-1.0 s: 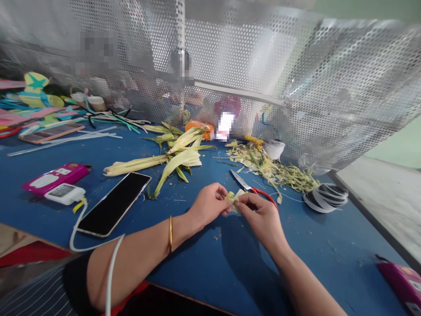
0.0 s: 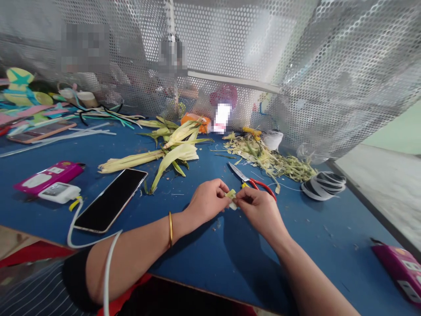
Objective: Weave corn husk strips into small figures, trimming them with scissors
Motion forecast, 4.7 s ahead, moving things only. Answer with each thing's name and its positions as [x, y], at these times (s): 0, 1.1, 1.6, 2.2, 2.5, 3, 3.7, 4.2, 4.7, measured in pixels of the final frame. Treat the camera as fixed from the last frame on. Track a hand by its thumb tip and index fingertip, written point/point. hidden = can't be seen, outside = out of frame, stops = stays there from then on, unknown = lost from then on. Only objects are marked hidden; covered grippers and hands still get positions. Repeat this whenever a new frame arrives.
pale green woven corn husk strips: [232, 197] [230, 197] [232, 201] [237, 213] [240, 212] [239, 214] [227, 192] [227, 189] [228, 185]
left hand: [229, 201]/[228, 195] [228, 199]/[232, 194] [229, 202]/[235, 185] [236, 219]/[233, 224] [249, 220]/[239, 223] [248, 215]/[245, 223] [235, 187]/[235, 194] [236, 188]/[233, 194] [237, 182]/[233, 186]
right hand: [236, 200]/[236, 204] [232, 194]/[235, 200] [231, 194]/[235, 190] [234, 191]/[237, 199] [233, 188]/[237, 196] [235, 187]/[235, 194] [238, 193]/[233, 189] [227, 203]/[221, 197] [235, 198]/[228, 195]

